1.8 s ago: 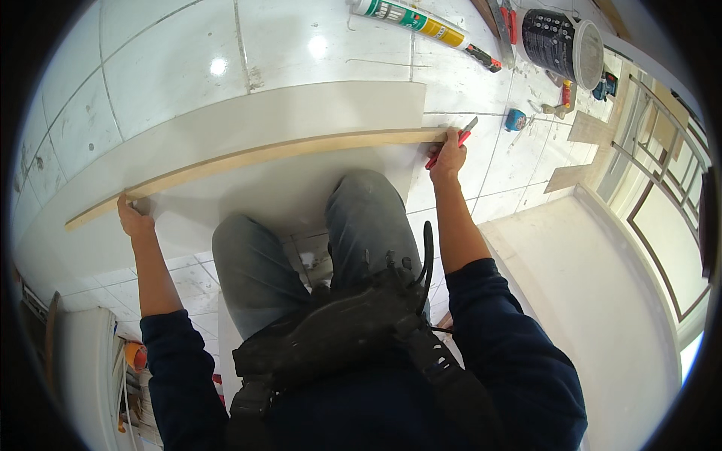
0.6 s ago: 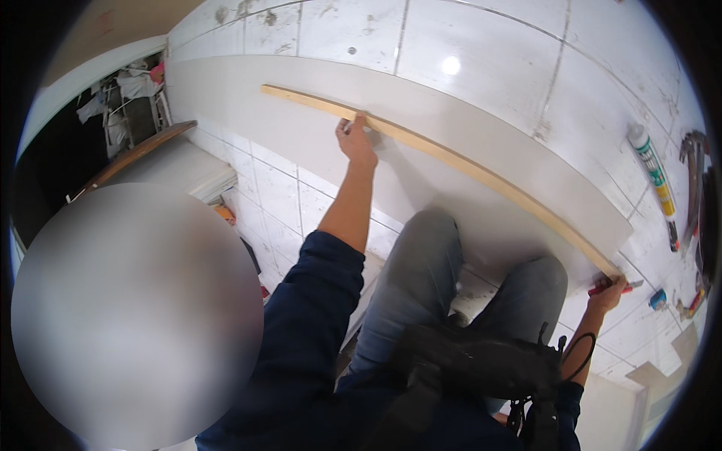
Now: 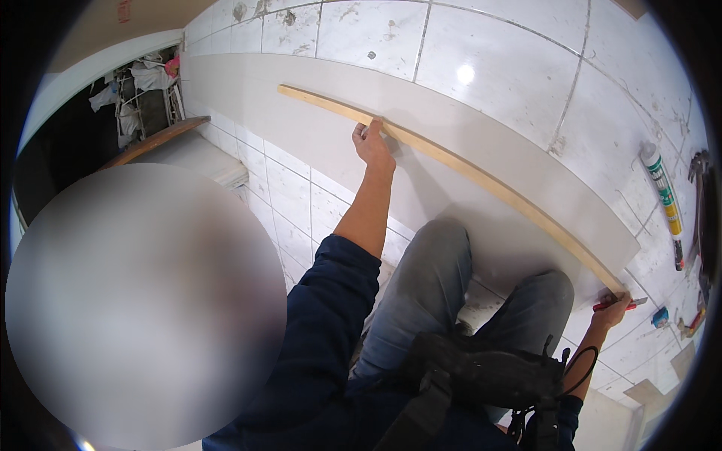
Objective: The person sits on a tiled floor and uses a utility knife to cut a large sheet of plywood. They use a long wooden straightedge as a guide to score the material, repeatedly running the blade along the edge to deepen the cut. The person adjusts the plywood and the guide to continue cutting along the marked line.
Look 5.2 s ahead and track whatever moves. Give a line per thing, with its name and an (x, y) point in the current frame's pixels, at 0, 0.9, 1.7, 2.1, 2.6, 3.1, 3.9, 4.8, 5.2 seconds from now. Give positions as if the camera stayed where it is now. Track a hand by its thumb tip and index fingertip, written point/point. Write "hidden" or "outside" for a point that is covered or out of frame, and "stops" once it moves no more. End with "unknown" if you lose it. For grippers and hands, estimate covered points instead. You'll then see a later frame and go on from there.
long wooden straightedge: (460, 166) (514, 201) (451, 160) (438, 154) (441, 156) (431, 146) (430, 147) (432, 148) (429, 142)
red utility knife: (619, 303) (615, 302) (520, 187) (436, 149) (453, 157) (484, 167) (442, 150) stops
left hand: (379, 119)/(365, 123) (414, 151)/(368, 126) (439, 157)/(377, 125) (442, 154)/(380, 127) (439, 160)/(383, 127) (448, 158)/(388, 128) (444, 157)/(382, 128) (441, 155)/(380, 125) (443, 149)/(386, 124)
right hand: (628, 290)/(621, 293) (623, 291)/(616, 293) (526, 195)/(528, 180) (446, 159)/(450, 154) (460, 167)/(465, 159) (484, 175)/(489, 169) (452, 161)/(456, 155) stops

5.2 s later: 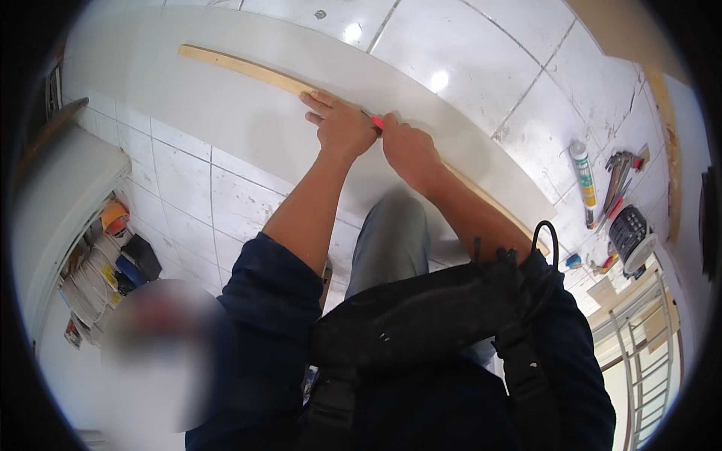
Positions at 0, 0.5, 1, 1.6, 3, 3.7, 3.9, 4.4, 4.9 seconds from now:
long wooden straightedge: (363, 117) (361, 121) (373, 137) (380, 151) (380, 165) (372, 147) (378, 146) (463, 56) (489, 9)
red utility knife: (379, 123) (381, 128) (426, 156) (472, 192) (530, 244) (441, 170) (446, 170) (520, 111) (516, 158)
left hand: (379, 125)/(313, 95) (378, 132)/(308, 96) (374, 132)/(305, 93) (365, 132)/(301, 96) (352, 129)/(288, 96) (371, 134)/(303, 95) (372, 135)/(304, 97) (408, 57)/(376, 28) (291, 138)/(260, 153)
right hand: (391, 135)/(394, 132) (396, 139)/(397, 135) (442, 169)/(441, 162) (484, 205)/(484, 200) (538, 252)/(535, 245) (453, 186)/(455, 175) (447, 183)/(456, 169) (522, 122)/(529, 113) (513, 170)/(521, 141)

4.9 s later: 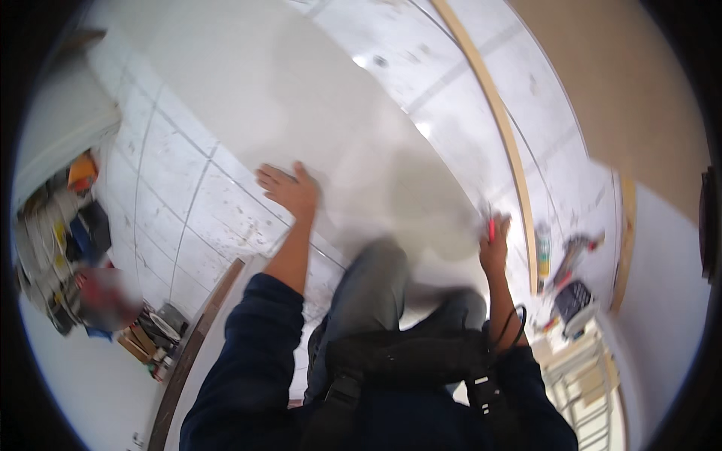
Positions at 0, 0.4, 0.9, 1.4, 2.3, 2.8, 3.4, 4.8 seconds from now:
red utility knife: (492, 228) (497, 235) (493, 222) (484, 208) (487, 181) (520, 215) (512, 362) (431, 253)
long gypsum board, one side grey and one brown: (265, 85) (265, 85) (265, 85) (265, 85) (281, 76) (311, 84) (296, 69) (327, 99)
left hand: (302, 161)/(264, 166) (308, 170)/(271, 171) (306, 160)/(269, 165) (305, 146)/(266, 150) (345, 213)/(340, 206) (347, 204)/(335, 210) (158, 118)/(218, 68) (276, 145)/(284, 136)
right hand: (487, 238)/(500, 215) (496, 249)/(503, 219) (489, 232)/(498, 210) (481, 222)/(487, 202) (485, 192)/(487, 189) (509, 226)/(512, 223) (511, 357)/(515, 359) (420, 249)/(422, 243)

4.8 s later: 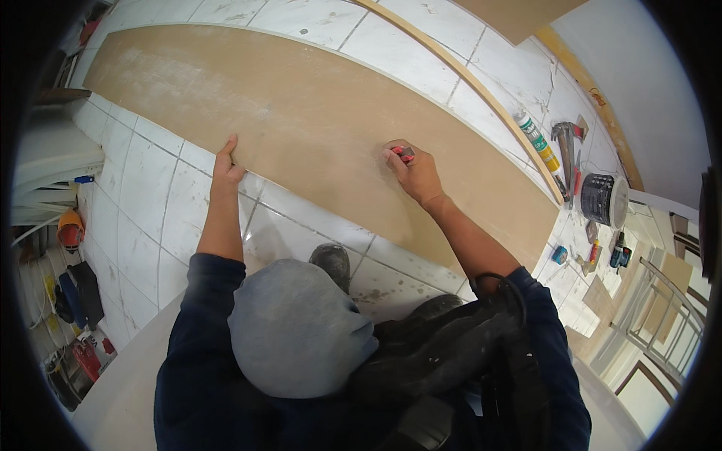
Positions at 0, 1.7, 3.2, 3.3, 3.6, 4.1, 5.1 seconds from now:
red utility knife: (403, 153) (326, 109) (415, 200) (419, 203) (459, 228) (507, 259) (499, 256)
long gypsum board, one side grey and one brown: (276, 107) (268, 104) (279, 112) (277, 115) (267, 115) (260, 114) (243, 108)
left hand: (233, 134)/(240, 131) (241, 131)/(242, 131) (226, 132)/(222, 134) (222, 132)/(218, 134) (211, 145)/(215, 132) (204, 133)/(204, 126) (195, 128)/(198, 127)
right hand: (387, 150)/(388, 147) (342, 108)/(340, 103) (429, 206)/(415, 194) (433, 209)/(418, 197) (475, 235)/(460, 223) (513, 264)/(504, 252) (511, 263)/(501, 253)

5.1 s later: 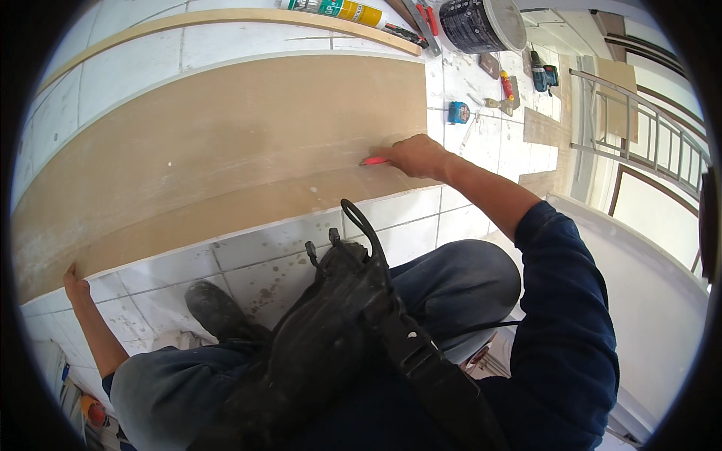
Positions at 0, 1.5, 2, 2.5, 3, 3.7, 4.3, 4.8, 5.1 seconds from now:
red utility knife: (377, 160) (453, 150) (185, 350) hidden hidden hidden hidden hidden hidden
long gypsum board, one side grey and one brown: (102, 192) (105, 207) (91, 197) (91, 197) (91, 197) (91, 197) (88, 192) (79, 185) (77, 178)
left hand: (73, 261)/(75, 255) (91, 288)/(96, 281) (132, 333)/(150, 299) unknown
right hand: (396, 160)/(378, 154) (454, 162)/(458, 161) (206, 411)/(182, 305) unknown

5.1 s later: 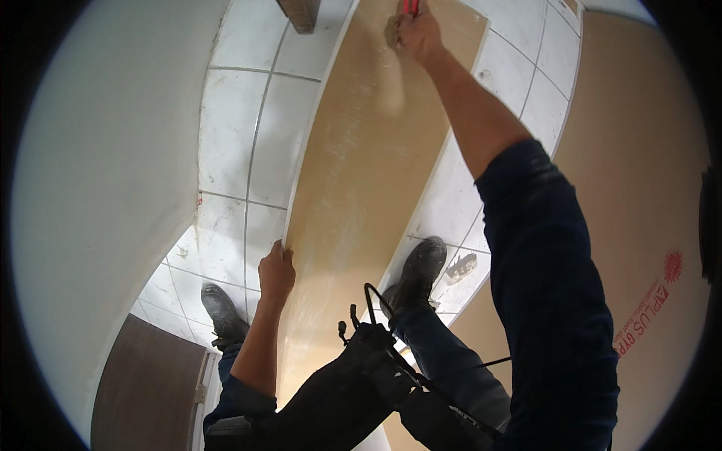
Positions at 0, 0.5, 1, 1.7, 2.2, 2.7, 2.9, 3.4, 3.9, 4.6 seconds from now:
red utility knife: (411, 7) outside (379, 26) (350, 113) (318, 222) (313, 237) (300, 289) (296, 323) (288, 360) (286, 367)
long gypsum board, one side grey and one brown: (336, 259) (346, 273) (346, 276) (349, 273) (334, 291) (332, 287) (333, 274) (336, 275) (326, 291) (318, 298)
left hand: (288, 252)/(282, 247) (291, 257)/(285, 248) (295, 255)/(289, 245) (296, 253)/(291, 242) (291, 277)/(288, 266) (280, 301)/(277, 299) (280, 297)/(276, 294) (281, 325)/(275, 319) (275, 324)/(275, 322) (274, 344)/(274, 341)
right hand: (389, 18)/outside outside outside (346, 128)/(361, 102) (316, 237)/(327, 212) (310, 254)/(318, 231) (298, 301)/(304, 282) (295, 332)/(300, 318) (287, 366)/(292, 356) (285, 377)/(289, 369)

